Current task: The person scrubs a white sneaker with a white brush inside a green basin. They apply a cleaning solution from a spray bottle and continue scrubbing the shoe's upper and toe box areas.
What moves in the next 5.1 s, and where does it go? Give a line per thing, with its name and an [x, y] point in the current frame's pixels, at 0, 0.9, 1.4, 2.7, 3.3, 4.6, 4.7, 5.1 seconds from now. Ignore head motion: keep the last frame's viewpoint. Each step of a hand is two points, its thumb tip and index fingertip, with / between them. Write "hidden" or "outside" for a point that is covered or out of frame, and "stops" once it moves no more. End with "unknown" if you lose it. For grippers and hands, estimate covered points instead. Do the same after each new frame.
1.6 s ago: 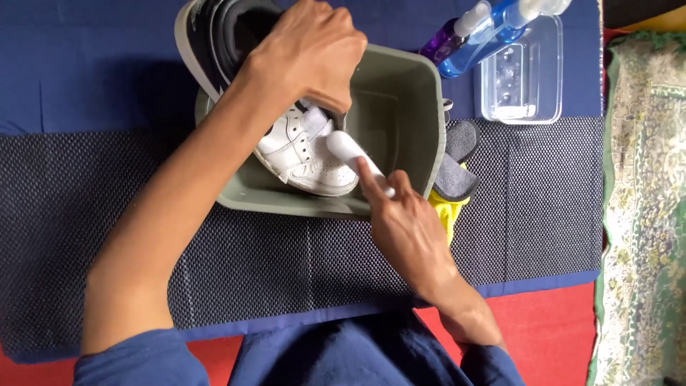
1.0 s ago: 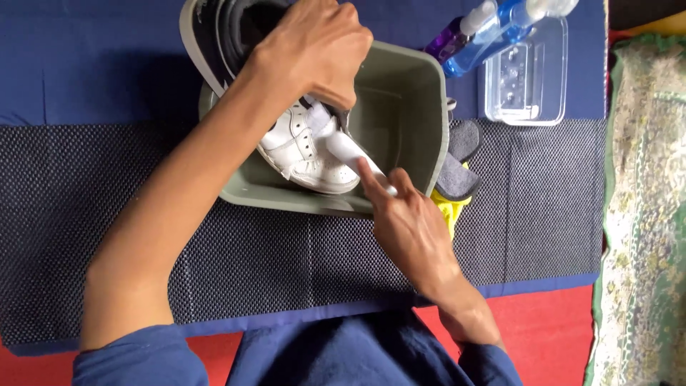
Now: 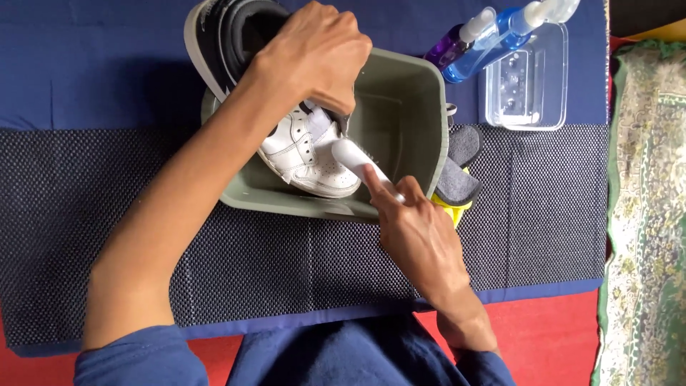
white scrub brush: [362, 167] [361, 165] [360, 166] [362, 159] [354, 159] [356, 146] [341, 165] [356, 146]
right hand: [385, 207]/[367, 166] [390, 206]/[367, 162] [391, 211]/[365, 162] [378, 198]/[365, 155] [372, 194]/[360, 156] [371, 183]/[362, 143] [355, 198]/[345, 162] [373, 184]/[363, 143]

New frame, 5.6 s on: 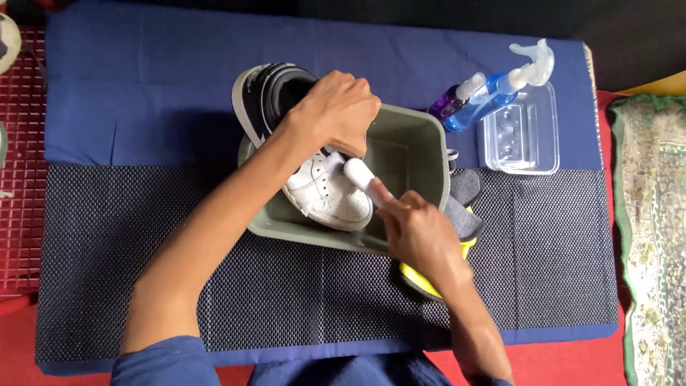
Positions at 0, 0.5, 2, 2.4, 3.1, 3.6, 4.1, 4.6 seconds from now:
white scrub brush: [369, 182] [368, 184] [364, 194] [362, 195] [370, 202] [370, 202] [366, 194] [369, 192]
right hand: [384, 215]/[374, 181] [383, 219]/[370, 192] [380, 227]/[369, 191] [380, 230]/[369, 193] [398, 242]/[376, 200] [387, 235]/[376, 200] [388, 230]/[371, 193] [381, 225]/[374, 188]

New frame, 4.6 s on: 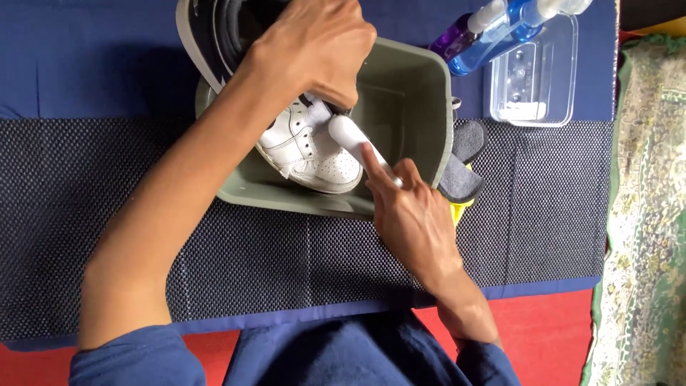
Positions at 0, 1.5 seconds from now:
white scrub brush: [360, 148] [412, 149]
right hand: [373, 186]/[366, 143] [421, 184]/[422, 146]

